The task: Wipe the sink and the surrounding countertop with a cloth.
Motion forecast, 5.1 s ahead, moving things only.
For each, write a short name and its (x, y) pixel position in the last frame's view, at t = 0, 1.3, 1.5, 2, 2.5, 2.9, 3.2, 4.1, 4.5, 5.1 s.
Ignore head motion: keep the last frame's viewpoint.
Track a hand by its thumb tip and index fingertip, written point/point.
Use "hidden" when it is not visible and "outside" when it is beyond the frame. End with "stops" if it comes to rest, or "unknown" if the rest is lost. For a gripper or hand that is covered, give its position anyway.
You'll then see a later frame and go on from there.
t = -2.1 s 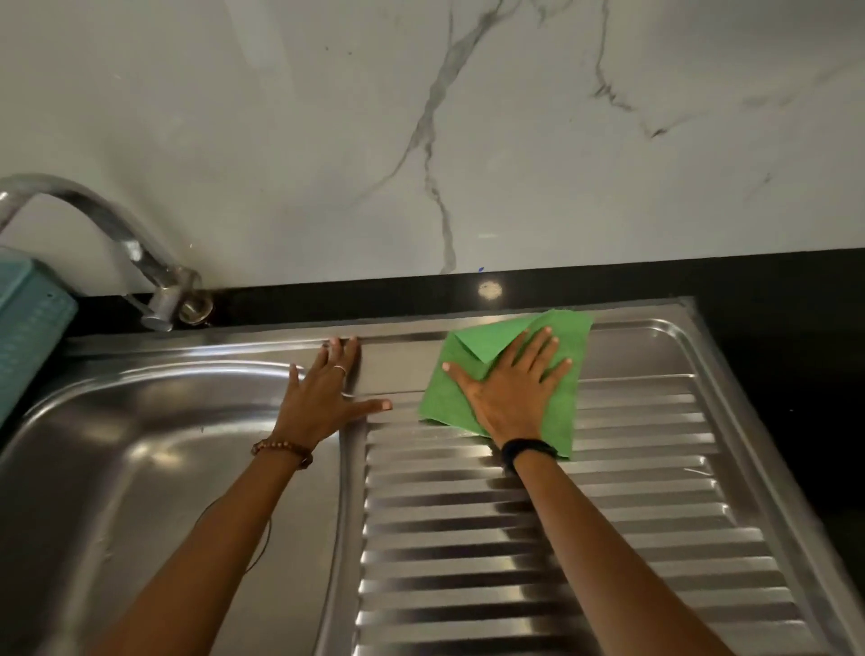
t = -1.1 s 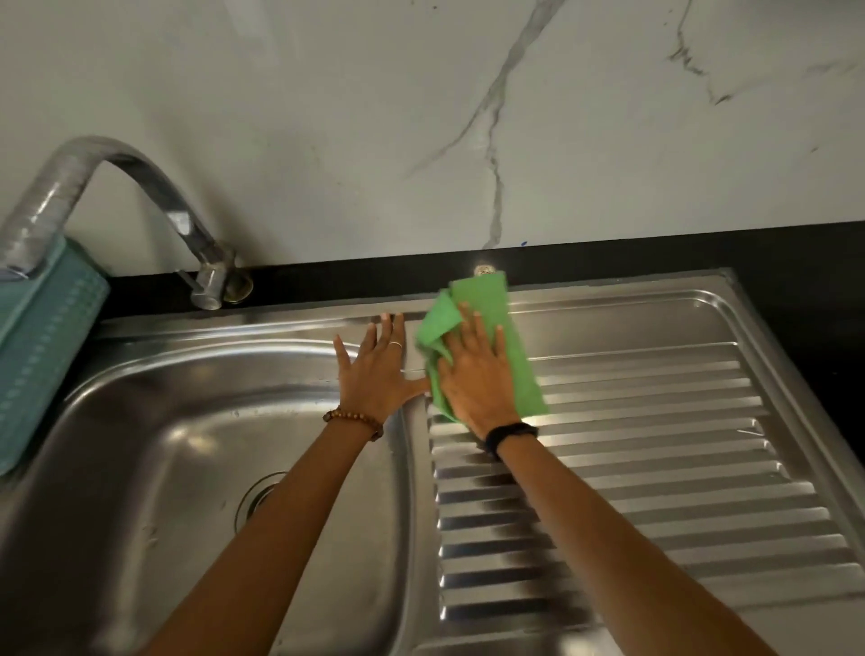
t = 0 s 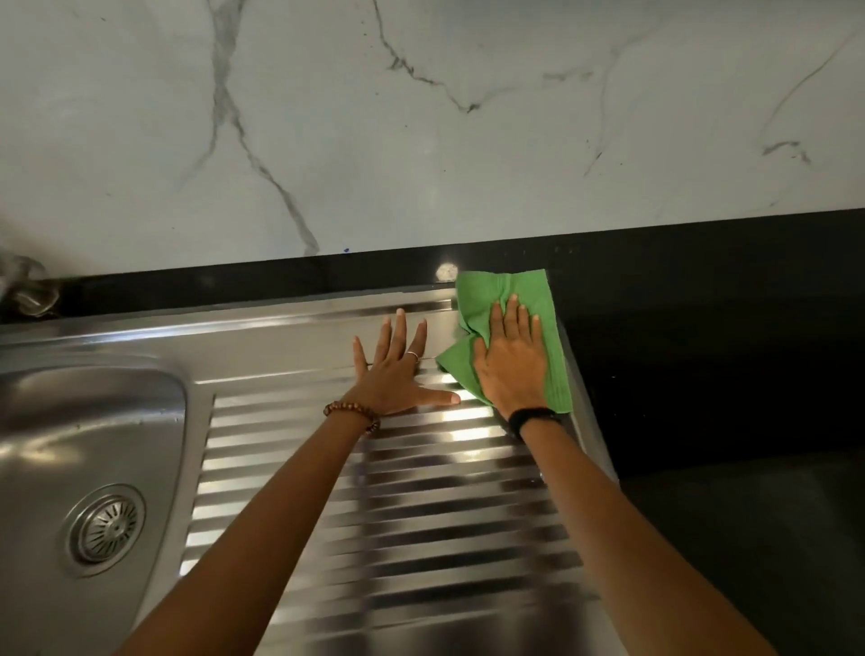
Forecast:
green cleaning cloth: (507, 341) (524, 372) (530, 435) (506, 378) (235, 413) (230, 442) (438, 425) (520, 426) (261, 450) (430, 460)
left hand: (455, 396)/(423, 319) (465, 397)/(430, 320) (462, 399)/(436, 332) (288, 465)/(225, 399) (233, 490)/(180, 426) (244, 512)/(171, 453) (423, 540)/(382, 439) (333, 535)/(284, 449) (239, 562)/(181, 489) (359, 569)/(329, 487)
right hand: (478, 332)/(498, 298) (500, 376)/(514, 332) (505, 439)/(520, 388) (483, 375)/(504, 341) (210, 421)/(221, 382) (229, 451)/(211, 411) (434, 424)/(424, 386) (501, 424)/(517, 384) (237, 453)/(246, 405) (429, 467)/(414, 421)

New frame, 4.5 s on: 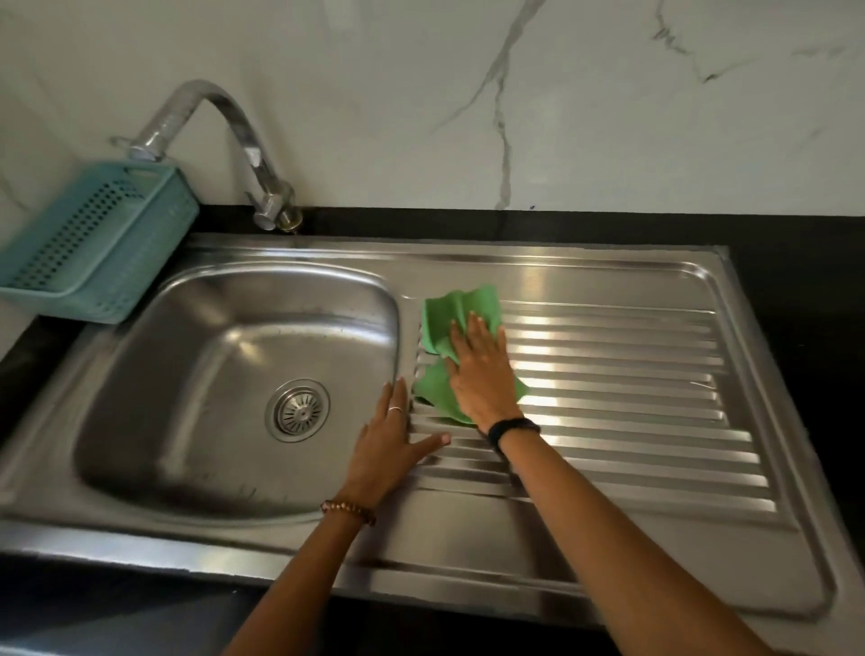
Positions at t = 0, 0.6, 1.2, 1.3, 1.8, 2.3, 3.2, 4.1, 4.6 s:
green cleaning cloth: (464, 354) (613, 386) (566, 394) (495, 378) (501, 403) (725, 453) (413, 413) (742, 500) (702, 483)
left hand: (450, 433)/(399, 373) (555, 456)/(527, 390) (453, 436)/(410, 385) (432, 446)/(390, 398) (506, 479)/(464, 403) (579, 507)/(525, 421) (411, 488)/(385, 437) (595, 566)/(564, 472) (460, 539)/(397, 452)
right hand: (448, 352)/(454, 318) (612, 392)/(601, 352) (536, 393)/(537, 354) (468, 381)/(467, 345) (482, 405)/(468, 372) (706, 455)/(710, 406) (386, 433)/(379, 393) (716, 486)/(724, 443) (662, 463)/(665, 441)

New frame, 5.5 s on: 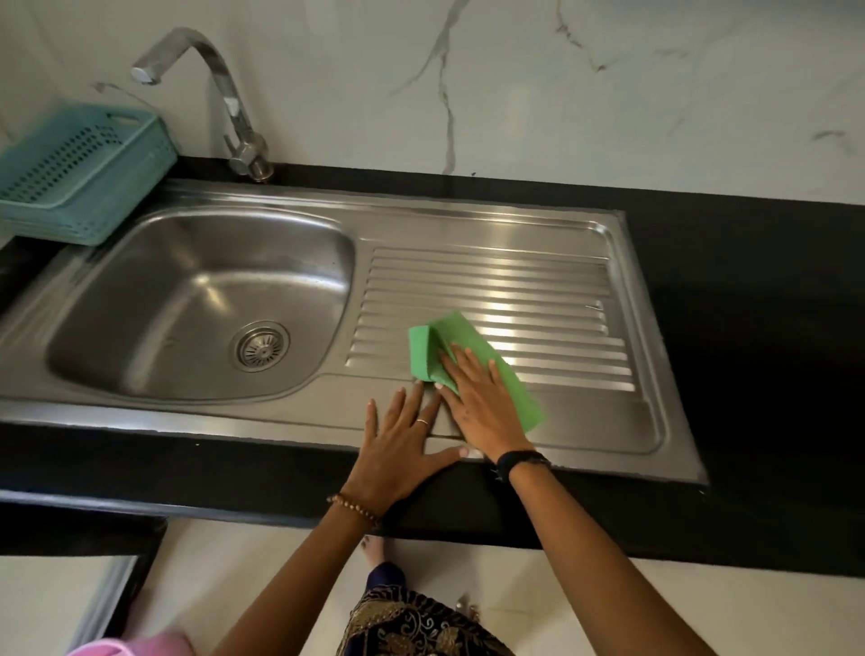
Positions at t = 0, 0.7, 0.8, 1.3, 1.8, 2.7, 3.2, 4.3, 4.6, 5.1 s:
green cleaning cloth: (469, 371) (605, 395) (557, 390) (345, 355) (548, 389) (631, 332) (623, 434) (386, 407) (333, 346) (301, 396)
left hand: (465, 447)/(436, 384) (470, 444)/(452, 389) (444, 440)/(409, 380) (367, 425)/(303, 372) (536, 452)/(496, 382) (580, 476)/(551, 401) (514, 446)/(508, 398) (266, 406)/(271, 391) (231, 414)/(239, 397) (181, 415)/(186, 378)
right hand: (439, 382)/(441, 345) (571, 390)/(589, 365) (522, 386)/(537, 358) (320, 379)/(319, 344) (522, 406)/(520, 368) (604, 342)/(615, 313) (608, 448)/(606, 409) (375, 431)/(353, 395) (311, 363)/(300, 346) (310, 425)/(274, 396)

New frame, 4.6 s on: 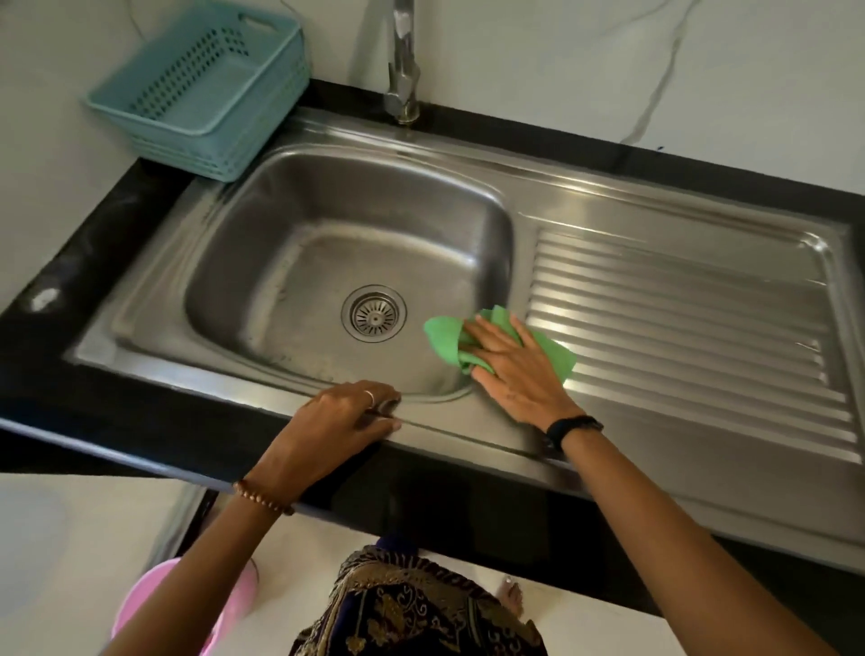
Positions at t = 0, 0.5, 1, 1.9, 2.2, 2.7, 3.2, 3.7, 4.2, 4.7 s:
green cleaning cloth: (496, 346) (494, 419) (365, 410) (185, 349) (169, 297) (215, 195) (230, 206) (294, 142) (421, 160) (399, 161)
left hand: (400, 418)/(401, 395) (346, 410)/(344, 364) (230, 360)/(247, 326) (140, 270)/(169, 255) (150, 223)/(180, 189) (196, 176)/(195, 117) (183, 134)/(172, 121) (187, 145)/(146, 93) (319, 193)/(310, 141) (352, 198)/(351, 130)
right hand: (471, 363)/(454, 338) (493, 450)/(470, 417) (340, 448)/(336, 388) (160, 387)/(143, 344) (133, 316)/(138, 270) (204, 234)/(200, 232) (250, 229)/(220, 190) (319, 159)/(296, 123) (429, 196)/(424, 154) (404, 195)/(406, 148)

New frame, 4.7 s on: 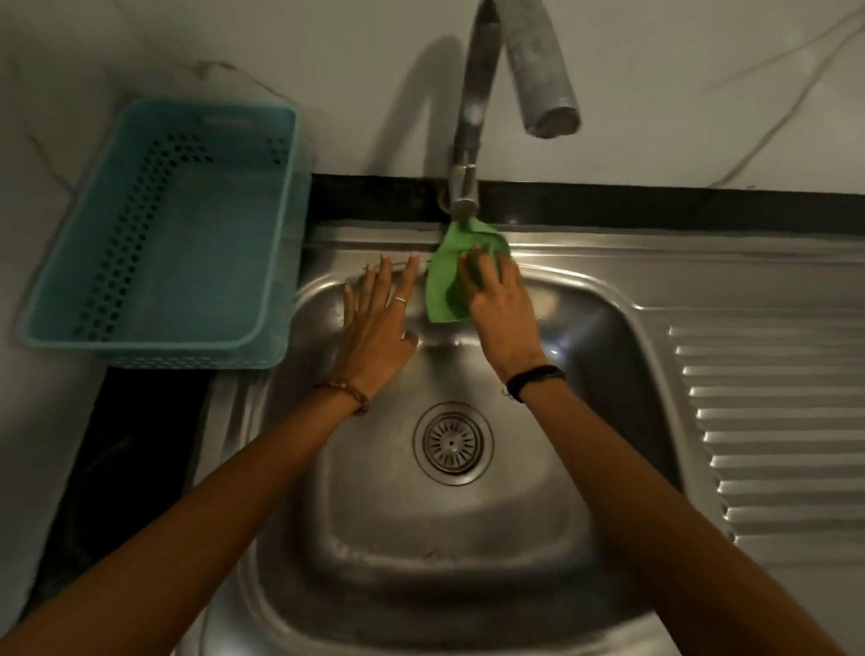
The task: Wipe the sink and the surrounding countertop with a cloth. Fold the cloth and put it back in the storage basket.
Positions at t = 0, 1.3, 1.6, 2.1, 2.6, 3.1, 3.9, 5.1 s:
green cleaning cloth: (464, 269) (635, 616) outside (254, 580) (385, 582) (493, 556) (514, 463) (185, 212)
left hand: (414, 329)/(405, 251) outside/(390, 544) (220, 633)/(237, 559) (177, 597)/(186, 537) (324, 522)/(405, 520) (409, 487)/(445, 468) (312, 430)/(366, 411) (115, 276)/(116, 251)
right hand: (477, 309)/(469, 252) (632, 629)/(578, 577) outside (255, 524)/(251, 529) (478, 495)/(385, 466) (589, 550)/(537, 471) (649, 361)/(600, 402) (219, 103)/(192, 20)

